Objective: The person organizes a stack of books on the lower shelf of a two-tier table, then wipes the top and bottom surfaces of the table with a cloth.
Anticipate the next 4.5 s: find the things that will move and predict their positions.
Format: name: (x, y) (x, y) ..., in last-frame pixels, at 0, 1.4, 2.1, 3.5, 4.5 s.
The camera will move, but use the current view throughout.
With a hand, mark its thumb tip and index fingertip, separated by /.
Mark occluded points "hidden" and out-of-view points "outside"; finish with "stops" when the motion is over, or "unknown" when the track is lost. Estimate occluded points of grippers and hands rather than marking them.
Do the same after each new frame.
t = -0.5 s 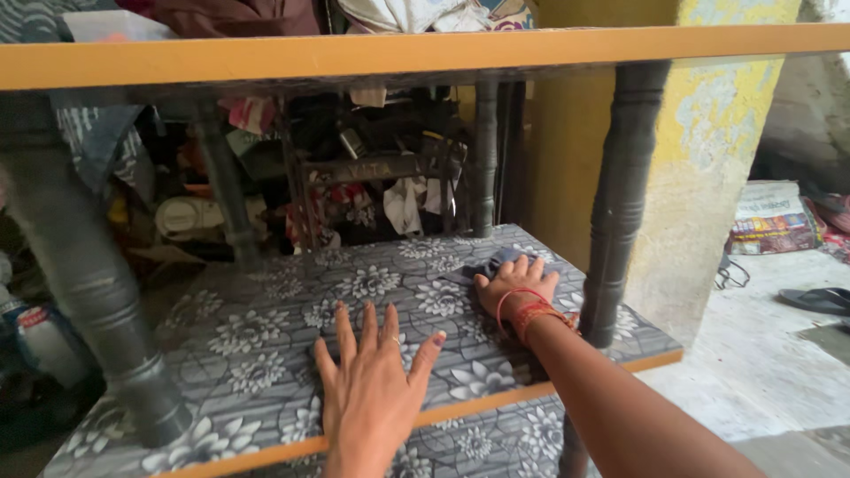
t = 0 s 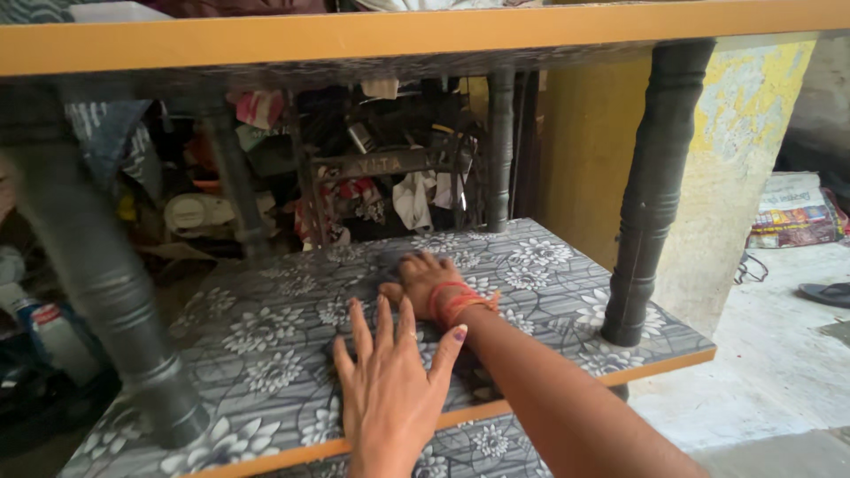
dark blue-grey wiping cloth: (402, 270) (278, 304) (274, 373) (290, 312) (325, 332)
left hand: (458, 333)/(398, 299) (317, 387)/(256, 326) (273, 434)/(212, 359) (302, 311)/(262, 299) (321, 328)/(289, 301)
right hand: (384, 294)/(394, 269) (242, 341)/(268, 306) (258, 434)/(268, 371) (272, 344)/(269, 304) (302, 362)/(321, 322)

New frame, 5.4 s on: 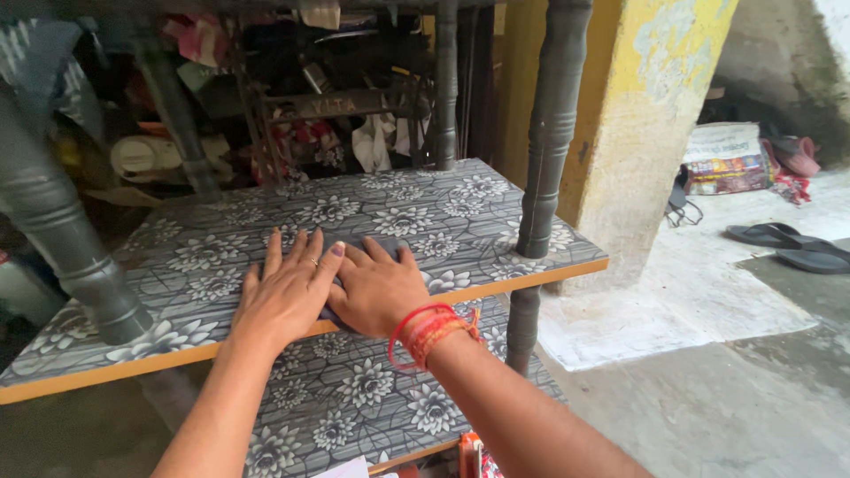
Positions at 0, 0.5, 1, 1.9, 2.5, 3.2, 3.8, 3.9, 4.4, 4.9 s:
dark blue-grey wiping cloth: (369, 255) (429, 227) (406, 254) (364, 223) (412, 213) (339, 225) (444, 207) (451, 209) (365, 250) (387, 252)
left hand: (336, 253)/(313, 232) (401, 254)/(364, 228) (403, 243)/(364, 217) (392, 231)/(351, 207) (340, 247)/(307, 230) (337, 231)/(306, 213) (346, 240)/(319, 218) (348, 245)/(323, 224) (343, 258)/(326, 231) (355, 272)/(340, 242)
right hand: (326, 286)/(337, 253) (406, 243)/(435, 220) (370, 289)/(388, 256) (352, 269)/(342, 231) (396, 230)/(420, 205) (311, 256)/(314, 216) (416, 218)/(447, 203) (419, 221)/(453, 203) (327, 282)/(344, 246) (356, 284)/(380, 244)

